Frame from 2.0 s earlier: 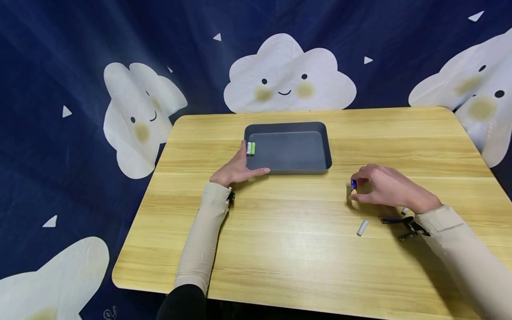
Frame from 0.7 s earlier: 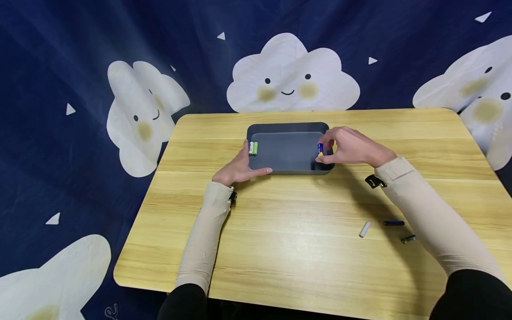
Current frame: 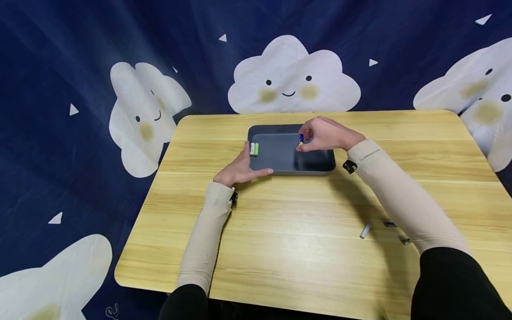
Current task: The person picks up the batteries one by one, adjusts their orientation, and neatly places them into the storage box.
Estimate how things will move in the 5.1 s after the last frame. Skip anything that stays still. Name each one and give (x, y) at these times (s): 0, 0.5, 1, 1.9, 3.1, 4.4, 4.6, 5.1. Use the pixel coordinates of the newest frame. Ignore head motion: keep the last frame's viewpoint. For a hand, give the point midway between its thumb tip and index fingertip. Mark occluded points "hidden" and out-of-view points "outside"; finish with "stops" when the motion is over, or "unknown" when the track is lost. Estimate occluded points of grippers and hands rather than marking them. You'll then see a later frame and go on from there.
blue and yellow battery: (301, 140) (286, 140) (277, 141) (263, 148) stops
right hand: (300, 147) (283, 145) (274, 144) (263, 152) (258, 155) (258, 156) (259, 151) (273, 134)

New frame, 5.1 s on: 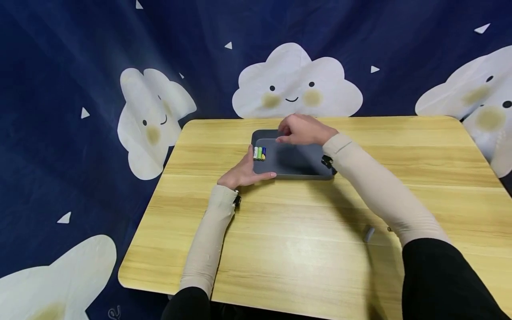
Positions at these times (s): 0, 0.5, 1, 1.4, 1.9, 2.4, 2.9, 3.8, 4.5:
white battery: (414, 215) (414, 215) (414, 215) (414, 215) (414, 215) (414, 215) (417, 214) (398, 196) (380, 173)
right hand: (277, 138) (321, 133) (360, 147) (391, 165) (408, 193) (411, 217) (413, 220) (395, 203) (378, 178)

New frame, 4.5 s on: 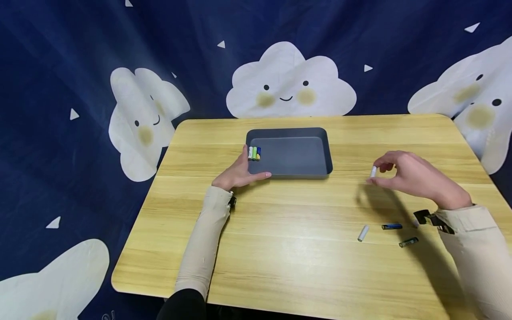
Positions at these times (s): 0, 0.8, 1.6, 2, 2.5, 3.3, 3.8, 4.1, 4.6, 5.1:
white battery: (374, 172) (334, 149) (300, 135) (285, 136) (272, 146) (265, 151) stops
right hand: (372, 177) (333, 152) (298, 139) (283, 139) (270, 149) (262, 156) (261, 159) (259, 159) (258, 159) (268, 149)

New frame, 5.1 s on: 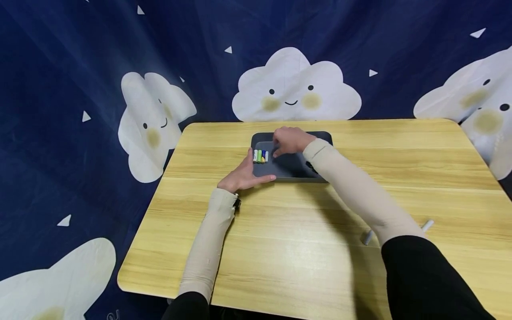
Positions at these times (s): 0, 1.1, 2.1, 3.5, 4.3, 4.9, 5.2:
white battery: (427, 226) (427, 226) (427, 226) (434, 228) (409, 202) (394, 182) (380, 171)
right hand: (273, 152) (371, 158) (423, 215) (433, 231) (408, 206) (394, 186) (380, 175)

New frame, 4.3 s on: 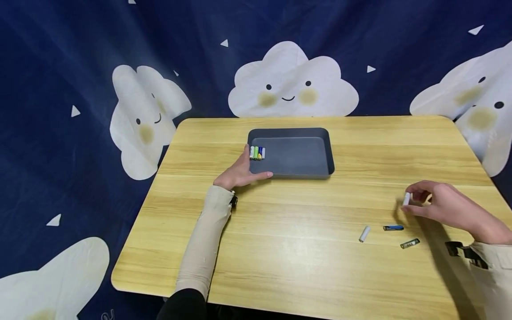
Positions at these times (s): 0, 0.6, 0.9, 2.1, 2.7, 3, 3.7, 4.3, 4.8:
white battery: (406, 199) (392, 180) (378, 169) (310, 136) (287, 137) (281, 141) (271, 152) (269, 153) (267, 152)
right hand: (405, 203) (392, 183) (378, 173) (309, 140) (285, 139) (278, 144) (269, 155) (266, 158) (264, 158)

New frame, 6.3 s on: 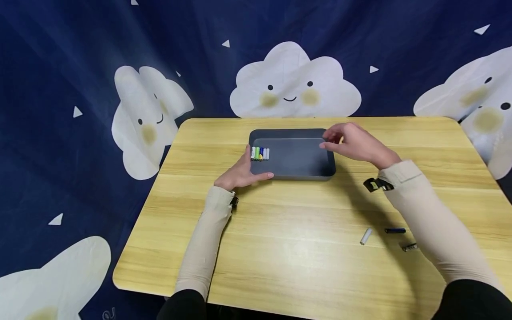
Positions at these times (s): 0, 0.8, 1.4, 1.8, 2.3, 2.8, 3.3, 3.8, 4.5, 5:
white battery: (366, 236) (366, 236) (366, 236) (366, 236) (368, 235) (370, 220) (369, 200) (361, 184) (339, 162) (319, 149)
blue and black battery: (395, 230) (395, 230) hidden hidden hidden hidden (392, 222) (388, 214) (382, 199) hidden
right hand: (322, 143) (359, 187) (364, 228) (363, 240) (365, 238) (368, 224) (368, 205) (361, 188) (339, 164) (319, 152)

